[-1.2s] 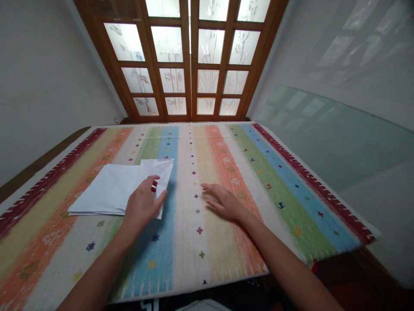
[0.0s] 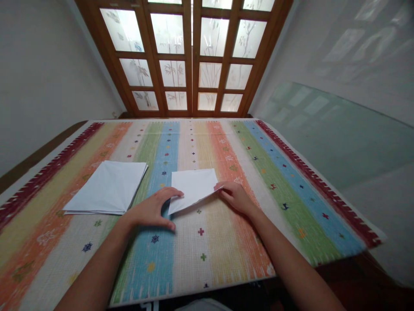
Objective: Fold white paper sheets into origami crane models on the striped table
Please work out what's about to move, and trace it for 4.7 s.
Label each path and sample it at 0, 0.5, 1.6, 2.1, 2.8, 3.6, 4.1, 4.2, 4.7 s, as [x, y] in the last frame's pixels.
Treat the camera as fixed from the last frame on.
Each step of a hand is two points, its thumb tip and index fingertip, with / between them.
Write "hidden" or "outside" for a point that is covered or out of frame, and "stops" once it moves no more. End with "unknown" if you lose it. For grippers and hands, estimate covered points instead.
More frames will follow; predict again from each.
creased white square paper sheet: [193, 187] [197, 188] [199, 186] [201, 203] [196, 195] [196, 190] [200, 192] [201, 188] [200, 192]
left hand: [176, 230]/[183, 197] [179, 194]/[173, 201] [176, 196]/[180, 196] [179, 205]/[185, 206] [185, 209]/[188, 207] [182, 195]/[184, 197] [176, 197]/[180, 195] [176, 195]/[177, 189] [176, 197]/[183, 195]
right hand: [219, 191]/[214, 193] [222, 197]/[214, 190] [220, 195]/[221, 197] [217, 200]/[217, 202] [214, 194]/[211, 188] [216, 197]/[211, 198] [222, 188]/[224, 187] [223, 188]/[225, 187] [221, 191]/[222, 182]

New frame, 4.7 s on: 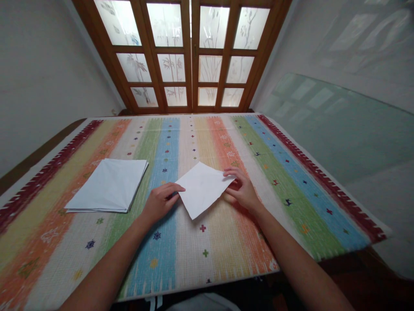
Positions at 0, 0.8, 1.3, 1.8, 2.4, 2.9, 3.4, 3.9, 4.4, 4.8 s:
creased white square paper sheet: [201, 188] [200, 184] [201, 183] [199, 180] [202, 198] [203, 198] [200, 197] [201, 181] stops
left hand: [178, 194]/[184, 192] [181, 190]/[178, 192] [182, 193]/[180, 188] [181, 191]/[178, 192] [183, 207]/[189, 205] [186, 207]/[191, 203] [183, 215]/[193, 205] [180, 189]/[182, 197] [181, 188]/[177, 178] [183, 194]/[175, 171]
right hand: [223, 187]/[223, 178] [222, 189]/[219, 185] [222, 187]/[218, 187] [224, 194]/[224, 194] [223, 195]/[218, 189] [217, 194]/[215, 179] [223, 195]/[220, 198] [222, 184]/[224, 181] [221, 185]/[218, 186] [224, 179]/[227, 178]

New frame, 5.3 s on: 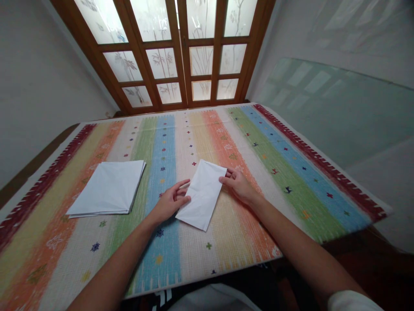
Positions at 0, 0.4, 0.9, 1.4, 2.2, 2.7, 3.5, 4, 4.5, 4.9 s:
left hand: [192, 198]/[191, 183] [193, 198]/[190, 184] [191, 200]/[193, 189] [187, 192]/[186, 187] [191, 197]/[190, 188] [183, 201]/[184, 198] [187, 196]/[186, 194] [185, 200]/[194, 200] [188, 200]/[192, 198] [189, 194]/[184, 185]
right hand: [218, 180]/[216, 170] [209, 193]/[207, 182] [217, 178]/[213, 176] [215, 183]/[214, 170] [211, 191]/[215, 192] [220, 183]/[220, 174] [220, 190]/[216, 190] [218, 190]/[214, 192] [214, 193]/[211, 192] [212, 191]/[212, 191]

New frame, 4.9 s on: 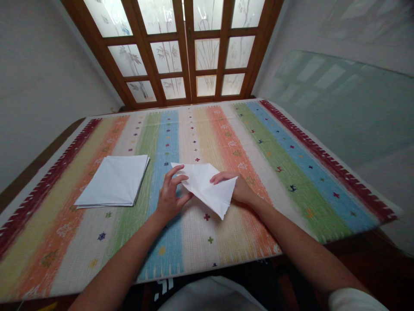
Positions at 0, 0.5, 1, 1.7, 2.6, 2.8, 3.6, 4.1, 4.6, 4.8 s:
creased white square paper sheet: [207, 186] [208, 184] [208, 188] [205, 205] [209, 190] [209, 188] [206, 187] [185, 176] [195, 175] [197, 175]
left hand: [192, 189]/[187, 180] [196, 193]/[184, 165] [191, 183]/[188, 166] [189, 209]/[187, 206] [196, 205]/[192, 197] [195, 199]/[188, 191] [200, 197]/[188, 174] [196, 188]/[194, 187] [192, 187]/[189, 172] [191, 182]/[169, 159]
right hand: [215, 187]/[214, 187] [215, 188]/[212, 187] [214, 193]/[215, 193] [219, 188]/[215, 187] [213, 184]/[221, 172] [214, 182]/[213, 182] [208, 191]/[203, 180] [212, 200]/[209, 165] [211, 186]/[213, 174] [211, 183]/[214, 173]

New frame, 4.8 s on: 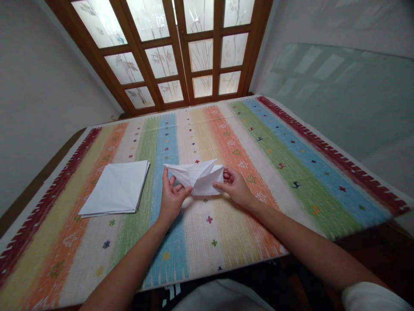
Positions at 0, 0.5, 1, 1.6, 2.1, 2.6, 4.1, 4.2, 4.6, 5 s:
creased white square paper sheet: [197, 177] [199, 179] [202, 183] [198, 185] [205, 182] [211, 189] [214, 198] stops
left hand: [191, 186]/[168, 164] [201, 194]/[180, 166] [191, 192]/[188, 189] [194, 194]/[194, 190] [188, 193]/[195, 185] [188, 197]/[197, 190] [192, 202]/[203, 190] [191, 202]/[203, 190] [193, 203]/[205, 192] [196, 203]/[205, 195]
right hand: [212, 185]/[214, 174] [210, 190]/[212, 171] [222, 186]/[217, 184] [214, 191]/[213, 172] [225, 179]/[211, 170] [224, 178]/[214, 174] [216, 187]/[215, 186] [216, 187]/[215, 186] [217, 186]/[217, 186] [217, 187]/[215, 180]

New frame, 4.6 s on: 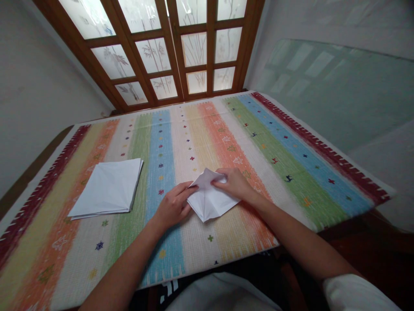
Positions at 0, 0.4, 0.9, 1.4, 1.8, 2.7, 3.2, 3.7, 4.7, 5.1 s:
creased white square paper sheet: [209, 196] [210, 195] [203, 178] [203, 175] [202, 175] [196, 179] [198, 179] [201, 185] [203, 190] [201, 203]
left hand: [189, 200]/[200, 189] [191, 200]/[201, 192] [181, 190]/[187, 182] [181, 190]/[187, 181] [181, 190]/[186, 180] [179, 181]/[179, 177] [178, 182]/[177, 179] [170, 179]/[175, 182] [186, 191]/[186, 178] [193, 202]/[197, 195]
right hand: [212, 183]/[212, 182] [212, 184]/[210, 176] [217, 177]/[216, 164] [218, 176]/[217, 163] [215, 180]/[214, 162] [217, 179]/[216, 162] [219, 173]/[216, 166] [221, 169]/[219, 171] [219, 169]/[217, 165] [214, 193]/[207, 178]

